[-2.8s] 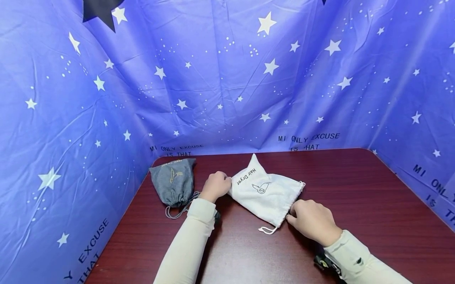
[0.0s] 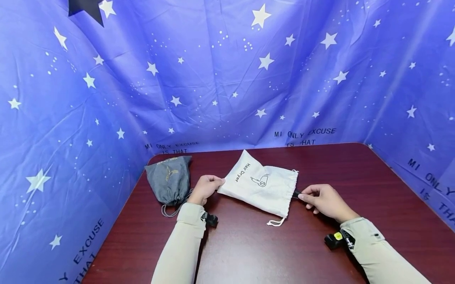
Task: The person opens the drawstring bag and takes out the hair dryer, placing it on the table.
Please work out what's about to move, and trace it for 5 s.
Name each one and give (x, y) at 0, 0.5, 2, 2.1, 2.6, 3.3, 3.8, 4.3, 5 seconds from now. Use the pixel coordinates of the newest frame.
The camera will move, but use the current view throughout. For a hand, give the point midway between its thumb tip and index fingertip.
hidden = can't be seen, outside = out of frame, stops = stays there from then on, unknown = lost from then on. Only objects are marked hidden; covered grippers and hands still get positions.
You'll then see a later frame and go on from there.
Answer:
pink hair dryer with black cord: (296, 194) (298, 192) (301, 190) (302, 190) (302, 190) (304, 190) stops
right hand: (306, 198) (311, 198) (319, 198) (320, 198) (324, 198) (327, 199) (330, 198) (334, 198) (337, 199)

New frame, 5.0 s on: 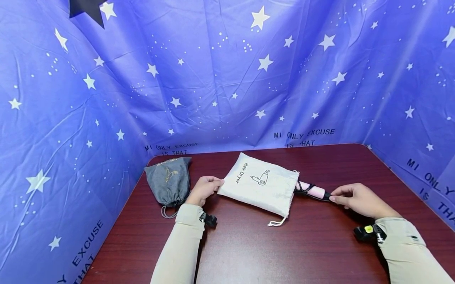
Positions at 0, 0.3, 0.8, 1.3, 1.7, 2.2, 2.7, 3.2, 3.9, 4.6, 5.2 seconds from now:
right hand: (337, 199) (330, 193) (315, 190) (316, 189) (314, 189) (316, 188) (318, 188) (320, 188) (324, 188) (329, 188) (332, 189)

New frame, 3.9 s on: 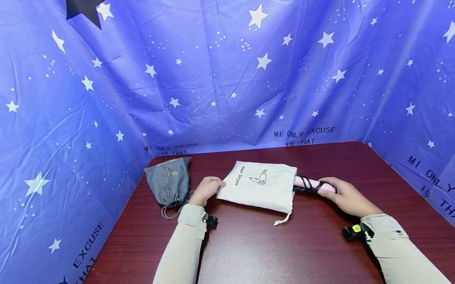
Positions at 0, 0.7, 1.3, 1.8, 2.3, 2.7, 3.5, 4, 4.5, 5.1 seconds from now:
pink hair dryer with black cord: (302, 184) (303, 183) (303, 185) (303, 186) (303, 187) (304, 189) (303, 193) (303, 193) (304, 192) (307, 191)
right hand: (325, 187) (330, 187) (333, 187) (333, 188) (333, 190) (334, 191) (334, 192) (336, 192) (338, 192) (342, 192)

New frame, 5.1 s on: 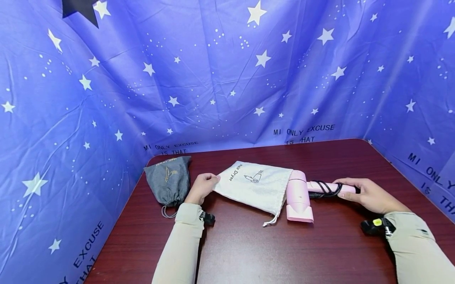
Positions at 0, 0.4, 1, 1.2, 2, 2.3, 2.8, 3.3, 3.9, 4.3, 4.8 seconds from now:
pink hair dryer with black cord: (307, 189) (309, 187) (312, 183) (315, 180) (322, 169) (326, 164) (336, 157) (345, 154) (353, 154) (359, 153) (361, 152)
right hand: (342, 190) (345, 189) (350, 186) (353, 184) (362, 178) (366, 176) (372, 174) (384, 171) (390, 172) (395, 173) (394, 171)

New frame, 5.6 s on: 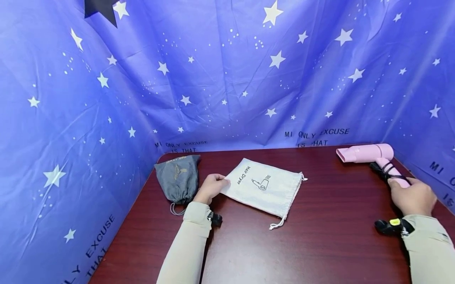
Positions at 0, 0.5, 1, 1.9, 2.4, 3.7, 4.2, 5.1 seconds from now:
white drawstring bag: (263, 187) (264, 187) (264, 187) (264, 187) (265, 187) (288, 189) (297, 189) (318, 190)
left hand: (235, 182) (233, 185) (241, 188) (250, 199) (251, 196) (270, 194) (279, 195) (298, 194)
right hand: (410, 180) (384, 168) (334, 171) (285, 195) (285, 200) (305, 205) (315, 206) (337, 208)

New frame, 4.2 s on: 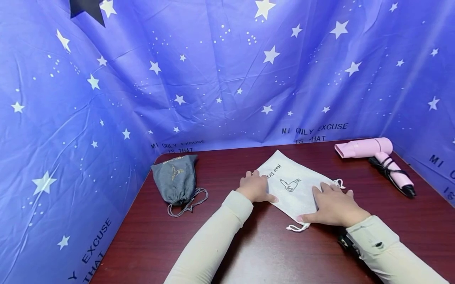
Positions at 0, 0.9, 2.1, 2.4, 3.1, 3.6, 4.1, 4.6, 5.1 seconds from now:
white drawstring bag: (295, 187) (316, 187) (340, 185) (345, 184) (350, 183) (349, 184) (347, 184) stops
left hand: (277, 193) (296, 191) (318, 184) (323, 183) (327, 183) (328, 184) (325, 179) (305, 179) (290, 175)
right hand: (313, 204) (335, 205) (359, 207) (365, 206) (371, 202) (371, 202) (363, 203) (335, 193) (312, 187)

